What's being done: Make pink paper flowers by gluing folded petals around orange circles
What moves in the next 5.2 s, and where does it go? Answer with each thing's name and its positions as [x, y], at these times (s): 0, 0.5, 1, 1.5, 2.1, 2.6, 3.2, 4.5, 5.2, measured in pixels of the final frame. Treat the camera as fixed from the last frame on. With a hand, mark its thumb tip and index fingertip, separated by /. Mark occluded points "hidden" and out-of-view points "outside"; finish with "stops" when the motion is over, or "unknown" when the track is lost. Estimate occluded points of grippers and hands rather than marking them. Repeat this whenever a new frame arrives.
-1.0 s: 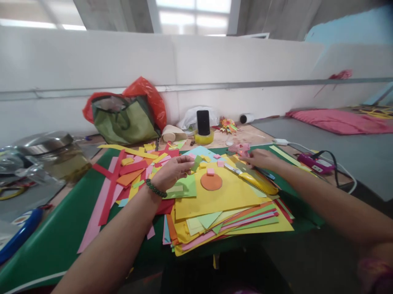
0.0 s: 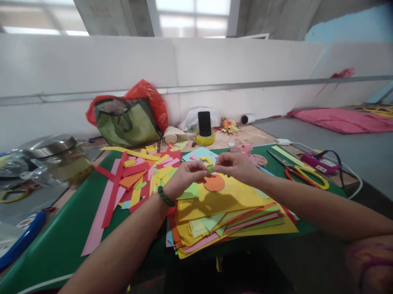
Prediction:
small green paper petal: [210, 169] [210, 170] [210, 173] [211, 175] [215, 148] [209, 149] hidden hidden hidden
left hand: [213, 174]/[206, 173] [213, 175]/[206, 174] [213, 177]/[208, 176] [212, 180]/[210, 179] [200, 165]/[198, 162] [155, 146]/[154, 143] [159, 148]/[157, 145] [150, 146]/[147, 144] [134, 145]/[132, 144]
right hand: [208, 170]/[217, 170] [208, 176]/[214, 164] [210, 174]/[213, 163] [211, 175]/[212, 163] [215, 162]/[214, 151] [213, 158]/[207, 149] [201, 165]/[194, 156] [181, 167]/[179, 168] [246, 217]/[239, 219]

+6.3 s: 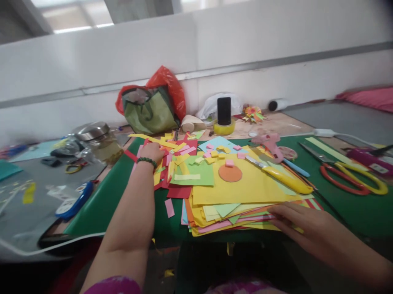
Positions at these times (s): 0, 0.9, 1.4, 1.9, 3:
left hand: [164, 152]/[162, 149] [162, 149]/[159, 148] [163, 149]/[158, 147] [161, 151]/[162, 147] [151, 138]/[153, 135]

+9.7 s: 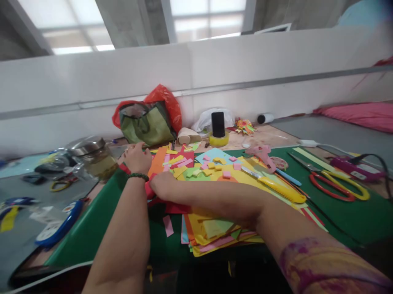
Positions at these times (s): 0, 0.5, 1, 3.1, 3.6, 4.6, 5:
wide orange paper strip: [158, 161] [158, 161] [158, 161] hidden [179, 143] [308, 218] [306, 202]
left hand: [146, 149]/[144, 143] [142, 147]/[143, 143] [153, 149]/[155, 151] [159, 141]/[156, 140] [176, 147]/[171, 134] [311, 250]/[310, 238] [297, 222]/[316, 216]
right hand: [157, 186]/[155, 187] [158, 166]/[160, 170] [187, 158]/[188, 163] unknown

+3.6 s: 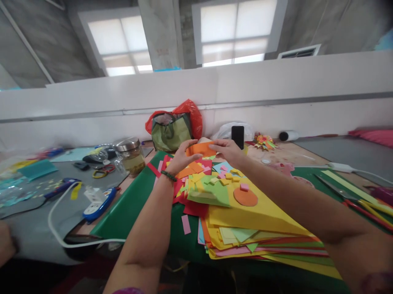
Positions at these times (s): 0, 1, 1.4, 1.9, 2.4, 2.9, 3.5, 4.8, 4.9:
wide orange paper strip: [201, 149] [338, 241] [336, 223] [287, 215] [281, 212] [281, 213] [290, 214] [297, 216] [297, 216]
left hand: [200, 153]/[196, 141] [341, 274]/[340, 262] [323, 239]/[346, 237] [293, 248]/[291, 240] [280, 230]/[276, 238] [280, 229]/[276, 230] [287, 228]/[287, 234] [329, 240]/[304, 245] [329, 240]/[304, 245]
right hand: [207, 146]/[208, 146] [374, 293]/[371, 265] [358, 250]/[340, 240] [308, 240]/[296, 238] [296, 232]/[305, 241] [295, 237]/[304, 244] [304, 236]/[311, 244] [321, 241]/[319, 228] [320, 241]/[318, 228]

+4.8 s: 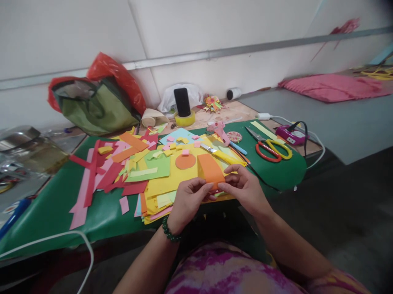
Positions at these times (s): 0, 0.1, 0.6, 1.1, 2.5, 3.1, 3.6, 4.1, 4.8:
wide orange paper strip: [211, 170] [212, 170] [211, 169] [212, 169] [212, 169] [211, 169] [208, 171] [207, 172] [198, 172]
left hand: [220, 183]/[212, 190] [219, 183]/[212, 190] [220, 182]/[212, 190] [219, 181]/[210, 189] [218, 181]/[209, 186] [217, 180]/[207, 189] [219, 182]/[217, 182] [222, 186]/[220, 188] [215, 178]/[211, 180]
right hand: [217, 185]/[225, 174] [217, 185]/[225, 174] [217, 184]/[225, 173] [217, 181]/[224, 171] [217, 180]/[224, 169] [217, 178]/[223, 169] [215, 184]/[218, 171] [215, 187]/[218, 174] [207, 186]/[214, 171]

